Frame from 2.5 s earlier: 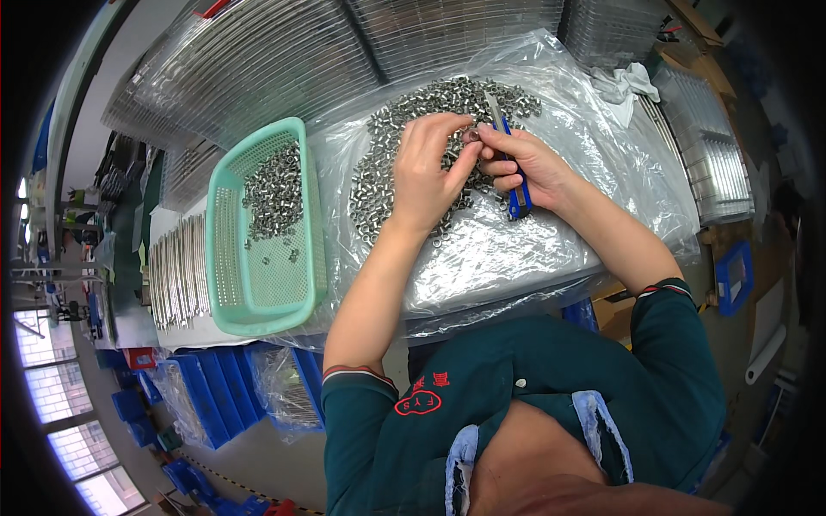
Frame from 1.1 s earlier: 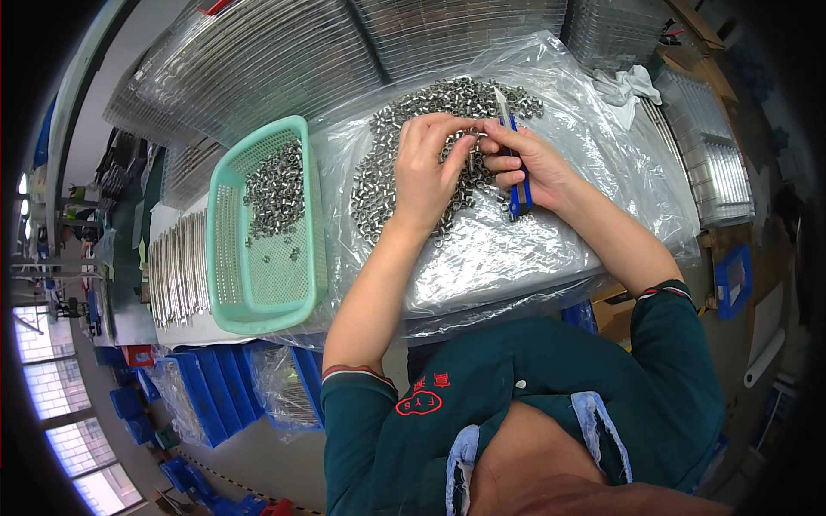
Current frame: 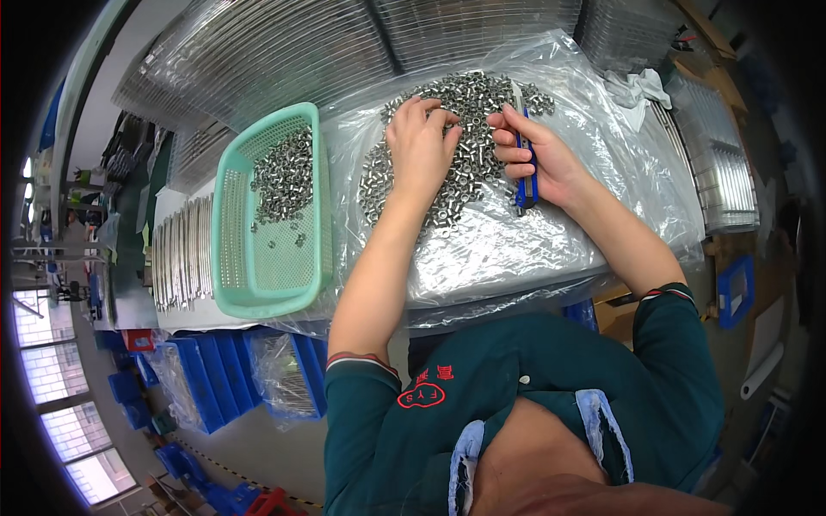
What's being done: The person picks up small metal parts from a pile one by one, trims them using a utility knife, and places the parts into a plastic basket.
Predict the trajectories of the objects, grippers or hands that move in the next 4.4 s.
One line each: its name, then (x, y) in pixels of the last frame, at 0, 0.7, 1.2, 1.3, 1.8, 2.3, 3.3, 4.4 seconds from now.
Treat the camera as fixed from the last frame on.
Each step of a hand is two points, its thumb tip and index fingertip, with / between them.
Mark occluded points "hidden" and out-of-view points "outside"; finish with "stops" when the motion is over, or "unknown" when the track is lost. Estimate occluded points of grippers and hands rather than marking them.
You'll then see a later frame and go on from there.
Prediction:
left hand: (457, 131)/(452, 119) (481, 133)/(478, 116) (453, 116)/(449, 109) (471, 125)/(466, 111) (481, 132)/(477, 122) (483, 135)/(479, 121) (479, 129)/(474, 117) (462, 120)/(457, 111)
right hand: (511, 106)/(490, 122) (497, 125)/(486, 127) (500, 117)/(477, 133) (500, 117)/(483, 133) (498, 124)/(495, 135) (498, 124)/(489, 127) (498, 120)/(486, 132) (502, 114)/(482, 127)

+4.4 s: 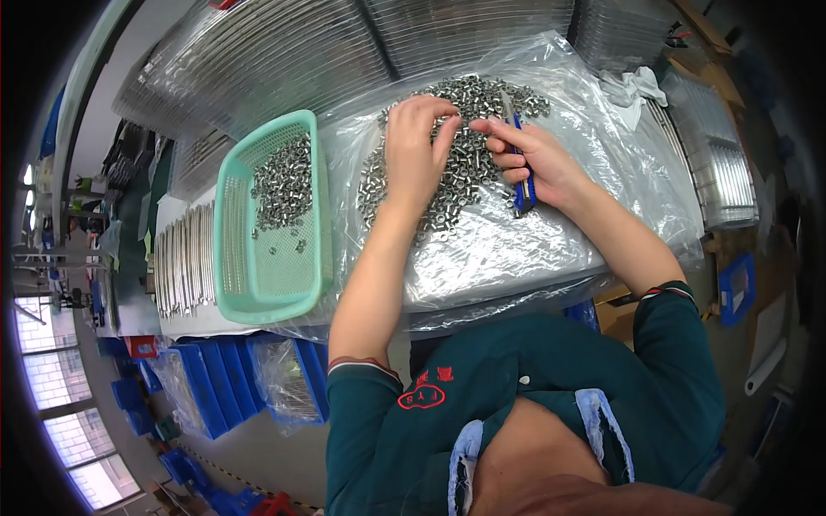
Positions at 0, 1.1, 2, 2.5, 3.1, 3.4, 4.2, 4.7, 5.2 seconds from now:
blue utility knife: (519, 150) (515, 153) (517, 153) (517, 151) (517, 152) (523, 144) (502, 129) (510, 124) (532, 128)
small metal ring: hidden (482, 129) (483, 131) (484, 130) (483, 130) (472, 123) (455, 118) (457, 118) (447, 117)
left hand: (455, 124)/(451, 115) (458, 127)/(449, 118) (476, 140)/(472, 125) (479, 141)/(474, 120) (476, 139)/(472, 124) (467, 128)/(467, 115) (455, 125)/(451, 115) (453, 123)/(453, 110) (441, 120)/(445, 106)
right hand: (495, 118)/(476, 131) (493, 120)/(477, 136) (491, 126)/(485, 133) (492, 125)/(488, 133) (492, 125)/(491, 134) (503, 110)/(482, 125) (493, 135)/(490, 116) (497, 129)/(494, 111) (512, 102)/(489, 107)

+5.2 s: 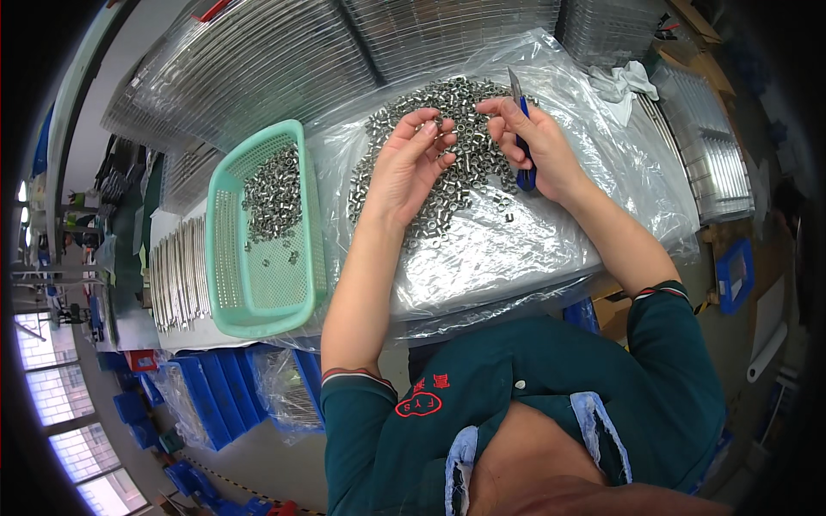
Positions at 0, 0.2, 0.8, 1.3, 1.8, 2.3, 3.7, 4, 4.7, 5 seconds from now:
blue utility knife: (523, 129) (517, 142) (505, 148) (514, 142) (526, 132) (523, 133) (508, 148) stops
small metal ring: (436, 121) (447, 125) (467, 134) hidden hidden hidden hidden hidden hidden hidden
left hand: (430, 124)/(434, 110) (445, 128)/(442, 107) (468, 141)/(461, 120) (370, 104)/(378, 99) (454, 145)/(454, 128) (453, 145)/(454, 130) (469, 138)/(463, 124) (442, 129)/(438, 123) (467, 140)/(467, 122) (465, 140)/(465, 123)
right hand: (502, 104)/(479, 110) (487, 121)/(472, 129) (478, 130)/(479, 147) (496, 105)/(469, 121) (526, 87)/(498, 102) (516, 91)/(491, 107) (481, 123)/(476, 139) (485, 121)/(466, 138) (481, 126)/(485, 141) (481, 128)/(482, 139)

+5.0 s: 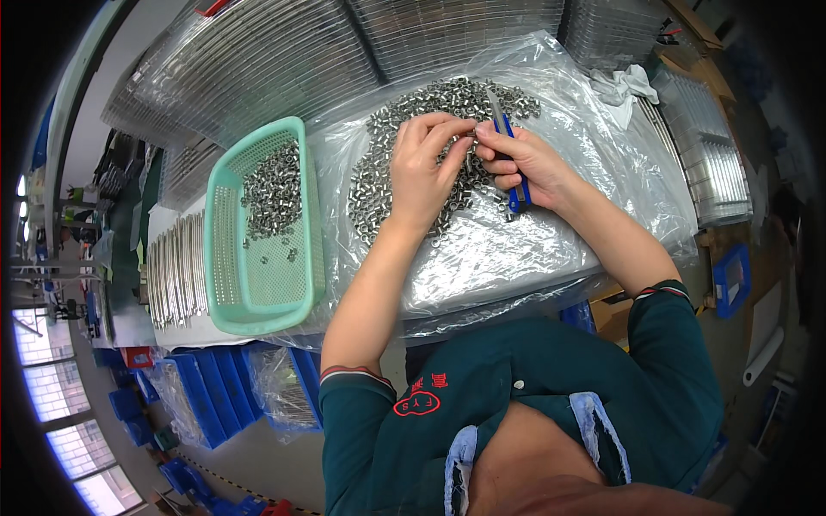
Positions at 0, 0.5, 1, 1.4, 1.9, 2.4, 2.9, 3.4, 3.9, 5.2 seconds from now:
blue utility knife: (510, 151) (511, 148) (510, 150) (522, 133) (560, 101) (557, 93) (551, 93) (550, 93) (550, 95) (563, 88)
pile of small metal parts: (438, 155) (438, 155) (438, 155) (438, 155) (438, 155) (448, 147) (436, 147) (434, 148) (434, 142) (416, 155)
left hand: (466, 140)/(466, 122) (467, 141)/(463, 123) (467, 140)/(461, 125) (314, 118)/(337, 102) (340, 104)/(347, 91) (487, 109)/(483, 90) (459, 106)/(451, 101) (432, 98)/(425, 86) (452, 72)/(446, 65) (527, 125)/(521, 112)
right hand: (482, 128)/(483, 140) (483, 126)/(483, 134) (481, 127)/(473, 142) (512, 96)/(488, 108) (568, 60)/(545, 64) (572, 57)/(543, 58) (563, 56)/(537, 60) (565, 56)/(535, 59) (569, 58)/(539, 56) (565, 53)/(545, 48)

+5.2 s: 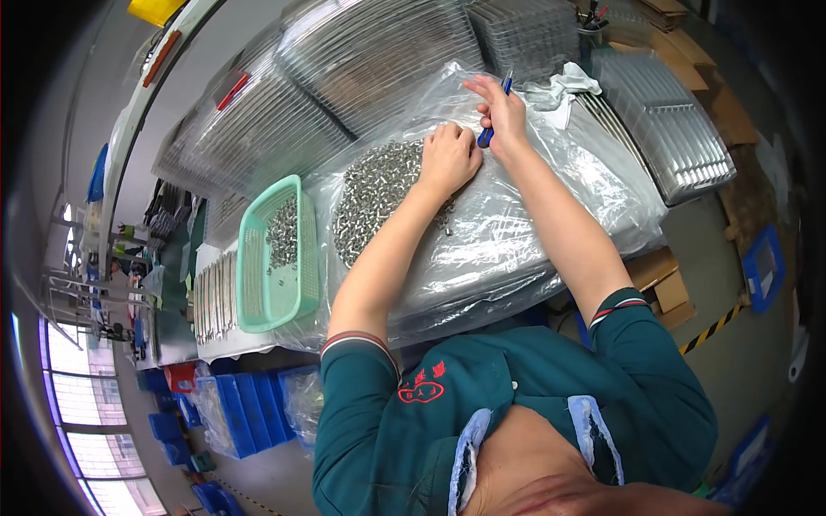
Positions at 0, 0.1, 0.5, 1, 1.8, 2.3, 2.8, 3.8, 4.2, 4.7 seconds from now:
pile of small metal parts: (388, 193) (389, 192) (394, 196) (403, 194) (409, 195) (408, 194) (408, 194) (410, 194) (400, 201) (369, 220)
left hand: (478, 151)/(471, 141) (471, 154)/(462, 147) (443, 170)/(436, 165) (386, 144)/(379, 139) (411, 134)/(417, 130) (410, 137)/(419, 134) (410, 141)/(417, 140) (449, 142)/(440, 139) (420, 171)/(419, 163) outside

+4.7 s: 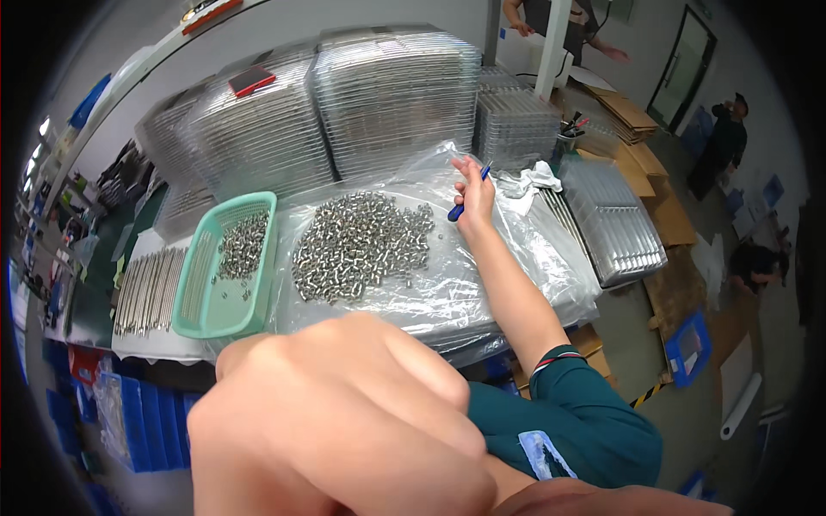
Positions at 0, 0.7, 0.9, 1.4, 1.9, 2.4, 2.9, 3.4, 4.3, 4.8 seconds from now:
blue utility knife: (471, 191) (475, 193) (474, 194) (473, 193) (472, 193) (474, 191) (465, 190) (465, 191) (460, 197) (454, 206)
left hand: outside (368, 497)/outside (354, 500)/outside outside outside outside (284, 457)/(285, 435) (316, 396)/(321, 394) (320, 313)/(331, 307) (353, 225)/(348, 220)
right hand: (474, 164)/(465, 159) (475, 164)/(469, 160) (474, 165)/(467, 162) (474, 164)/(466, 162) (474, 164)/(468, 159) (475, 162)/(474, 153) (469, 161)/(461, 157) (460, 164)/(452, 160) (474, 165)/(447, 172) (463, 170)/(438, 181)

